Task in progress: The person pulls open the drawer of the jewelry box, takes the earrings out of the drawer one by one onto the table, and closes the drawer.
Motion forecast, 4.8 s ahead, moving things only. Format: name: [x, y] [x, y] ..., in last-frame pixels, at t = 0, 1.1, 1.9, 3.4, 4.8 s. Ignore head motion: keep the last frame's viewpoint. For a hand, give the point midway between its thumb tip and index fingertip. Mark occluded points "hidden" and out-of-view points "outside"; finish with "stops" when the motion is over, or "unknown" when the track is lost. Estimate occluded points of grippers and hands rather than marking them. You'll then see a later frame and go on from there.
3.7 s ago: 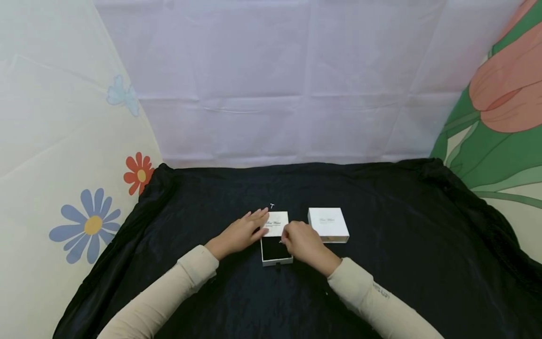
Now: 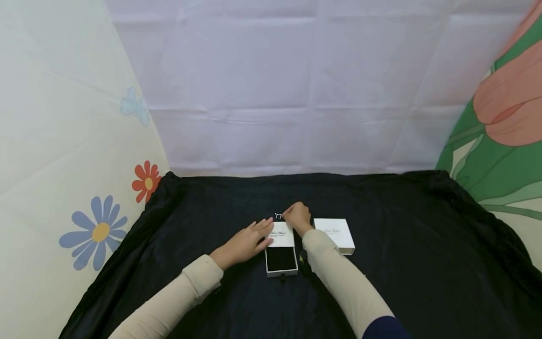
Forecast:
right hand: [286, 216] [285, 217] [286, 216] [296, 286] [281, 287]

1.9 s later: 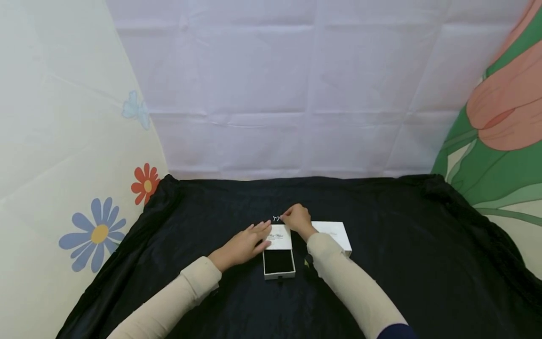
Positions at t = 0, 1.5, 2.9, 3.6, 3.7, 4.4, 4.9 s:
right hand: [284, 219] [293, 288] [278, 289] [277, 287] [278, 287] [273, 286] [273, 284]

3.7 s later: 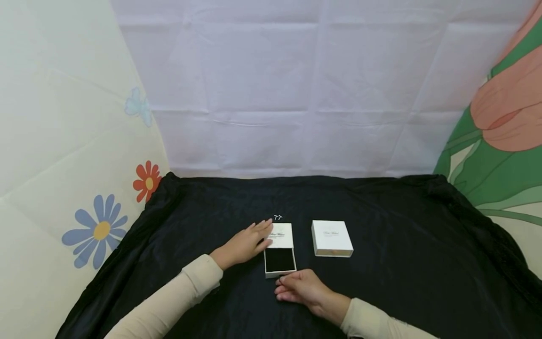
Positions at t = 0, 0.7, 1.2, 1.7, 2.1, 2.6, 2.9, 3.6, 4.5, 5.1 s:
white jewelry box drawer with black lining: [280, 262] [277, 261] [277, 259] [277, 258] [278, 256] [277, 255] [278, 254] stops
right hand: [279, 286] [274, 285] [274, 282] [275, 279] [274, 275] [275, 272] [275, 271] [275, 268] [275, 264] [275, 259]

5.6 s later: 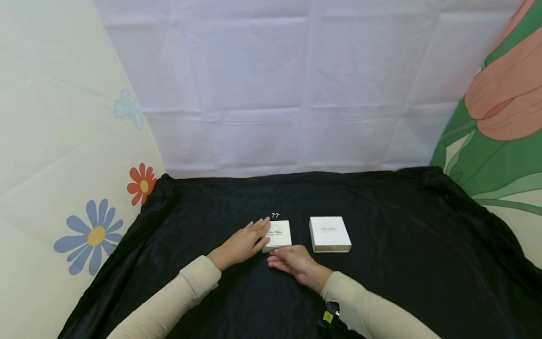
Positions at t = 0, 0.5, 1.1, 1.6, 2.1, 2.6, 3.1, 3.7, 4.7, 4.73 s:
right hand: [274, 255] [273, 254] [274, 254] [278, 258] [312, 266] [335, 264] [338, 262] [336, 259] stops

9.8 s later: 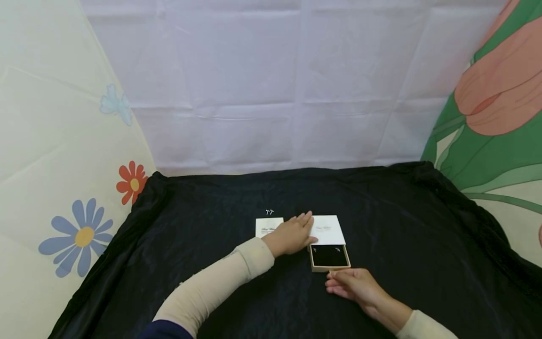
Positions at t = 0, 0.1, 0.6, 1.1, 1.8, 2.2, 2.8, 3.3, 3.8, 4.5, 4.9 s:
right hand: [331, 280] [332, 282] [333, 288] [334, 289] [334, 290] [331, 291] [331, 255] [324, 260] stops

